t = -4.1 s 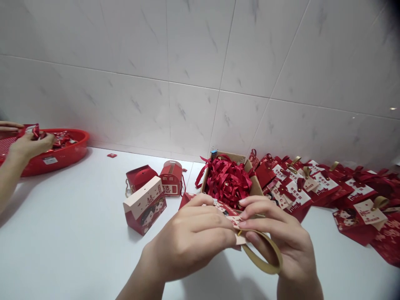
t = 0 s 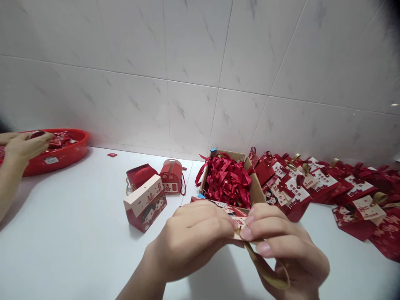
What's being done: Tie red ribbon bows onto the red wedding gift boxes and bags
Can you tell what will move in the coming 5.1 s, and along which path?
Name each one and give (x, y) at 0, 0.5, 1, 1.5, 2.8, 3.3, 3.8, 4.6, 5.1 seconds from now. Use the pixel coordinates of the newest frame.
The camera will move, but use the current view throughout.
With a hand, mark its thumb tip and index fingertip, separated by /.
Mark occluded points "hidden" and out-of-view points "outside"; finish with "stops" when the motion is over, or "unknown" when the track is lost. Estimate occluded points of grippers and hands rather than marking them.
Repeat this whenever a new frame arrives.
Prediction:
red cartoon-couple gift box with gold strap handle: (228, 218) (238, 237) (228, 239) (221, 241) (358, 241) (361, 217) stops
left hand: (237, 238)/(240, 242) (241, 244)/(244, 249) (235, 228)/(238, 209) (238, 221)/(238, 201) (215, 299)/(228, 262) outside/(164, 265) outside/(163, 265) outside/(164, 269) (154, 211)/(112, 202)

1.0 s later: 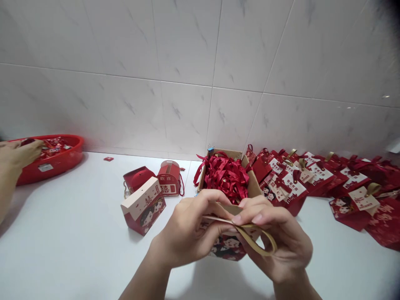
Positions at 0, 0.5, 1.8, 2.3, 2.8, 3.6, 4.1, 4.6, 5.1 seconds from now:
red cartoon-couple gift box with gold strap handle: (226, 238) (220, 240) (354, 231) (357, 208) stops
red cartoon-couple gift box with cream flap: (144, 207) (144, 207) (144, 207) (144, 207) (144, 207) (144, 207) (144, 215) (148, 208) (155, 211)
left hand: (231, 227)/(232, 208) (234, 220)/(233, 200) (212, 298)/(224, 261) outside/(165, 267) outside/(164, 267) outside/(165, 271) (151, 214)/(109, 207) (145, 208)/(131, 204) (147, 207)/(145, 206)
right hand: (240, 238)/(254, 228) (248, 208)/(247, 200) (368, 249)/(381, 256) unknown

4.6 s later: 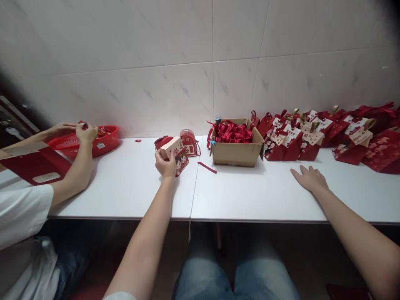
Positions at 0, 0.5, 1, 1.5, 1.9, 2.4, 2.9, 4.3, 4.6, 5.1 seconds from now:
red cartoon-couple gift box with cream flap: (175, 156) (179, 158) (183, 153) stops
left hand: (173, 151)/(164, 150) (175, 151)/(173, 153) (184, 152)/(166, 144) (211, 158)/(213, 151) (214, 152)/(207, 139) (210, 157)/(210, 142) stops
right hand: (292, 170)/(301, 167) (296, 163)/(307, 154) (244, 152)/(240, 151) (243, 164)/(238, 166) (240, 164)/(242, 170) (236, 137)/(231, 134) (235, 144)/(231, 147) (239, 129)/(237, 127) (238, 134)/(239, 137) (245, 142)/(239, 138)

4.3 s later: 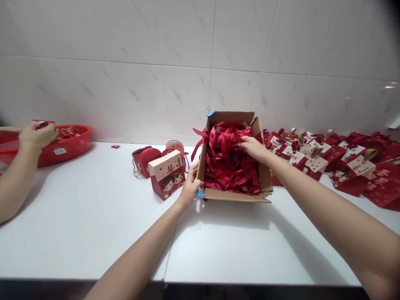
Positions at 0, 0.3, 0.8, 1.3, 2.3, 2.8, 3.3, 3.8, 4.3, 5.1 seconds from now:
red cartoon-couple gift box with cream flap: (168, 175) (168, 175) (168, 175) (168, 175) (168, 175) (168, 175) (168, 175) (168, 175) (168, 175) (180, 174)
red strap handle: hidden hidden hidden (237, 161) (224, 196) (221, 202) (223, 209) (219, 203) (220, 203) (230, 208)
left hand: (201, 183)/(202, 162) (201, 183)/(203, 161) (202, 183)/(203, 160) (203, 178)/(204, 159) (221, 196)/(226, 191) (220, 201)/(219, 203) (221, 206)/(220, 210) (220, 201)/(220, 204) (217, 202)/(221, 204) (176, 173)/(169, 158)
right hand: (237, 149)/(235, 146) (236, 154)/(237, 157) (243, 164)/(237, 158) (236, 146)/(237, 139) (227, 200)/(223, 203) (226, 205)/(220, 211) (225, 209)/(221, 210) (223, 203)/(220, 205) (223, 204)/(220, 206) (228, 210)/(229, 209)

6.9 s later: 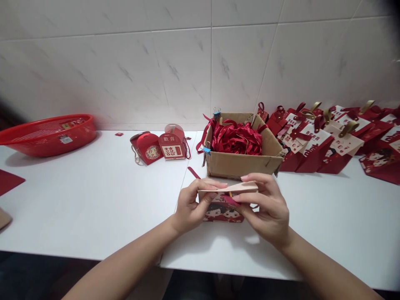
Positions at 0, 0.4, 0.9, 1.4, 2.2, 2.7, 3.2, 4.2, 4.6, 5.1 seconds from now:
red cartoon-couple gift box with cream flap: (225, 203) (224, 197) (227, 201) (223, 199) (226, 200) (226, 198) (226, 199) (216, 189) (221, 190) (224, 194)
red strap handle: (230, 200) (228, 198) (231, 201) (226, 216) (229, 221) (228, 215) (227, 218) (221, 198) (240, 200) (258, 199)
left hand: (214, 193)/(217, 194) (214, 190)/(215, 193) (217, 200)/(223, 199) (233, 224)/(217, 212) (227, 217)/(225, 217) (221, 212)/(225, 212) (223, 216)/(229, 213) (213, 188)/(212, 187) (218, 197)/(217, 194) (217, 200)/(217, 199)
right hand: (240, 198)/(235, 201) (239, 194)/(232, 198) (237, 197)/(235, 200) (233, 209)/(237, 215) (234, 214)/(240, 226) (235, 212)/(231, 211) (235, 214)/(231, 213) (224, 207)/(221, 206) (256, 198)/(265, 200) (278, 204)/(283, 198)

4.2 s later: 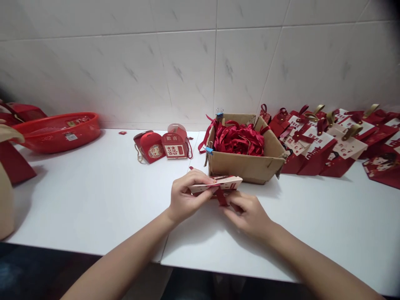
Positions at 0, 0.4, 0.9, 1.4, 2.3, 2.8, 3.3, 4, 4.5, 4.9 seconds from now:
red cartoon-couple gift box with cream flap: (217, 188) (221, 189) (224, 194) (230, 196) (221, 196) stops
red strap handle: (222, 197) (241, 200) (259, 199) (259, 209) (244, 219) (244, 228) (240, 229) (239, 226) stops
left hand: (215, 187)/(214, 186) (219, 196)/(218, 193) (219, 199)/(218, 197) (231, 215)/(231, 211) (230, 216)/(212, 211) (230, 220)/(214, 214) (229, 220)/(219, 209) (227, 216)/(229, 210) (226, 214)/(227, 208) (226, 212)/(227, 205)
right hand: (225, 207)/(222, 206) (257, 198)/(266, 200) (279, 204)/(284, 199) (263, 185)/(269, 180) (243, 209)/(232, 200) (245, 219)/(228, 208) (243, 219)/(226, 215) (237, 220)/(227, 206) (235, 217)/(225, 207) (237, 215)/(225, 212)

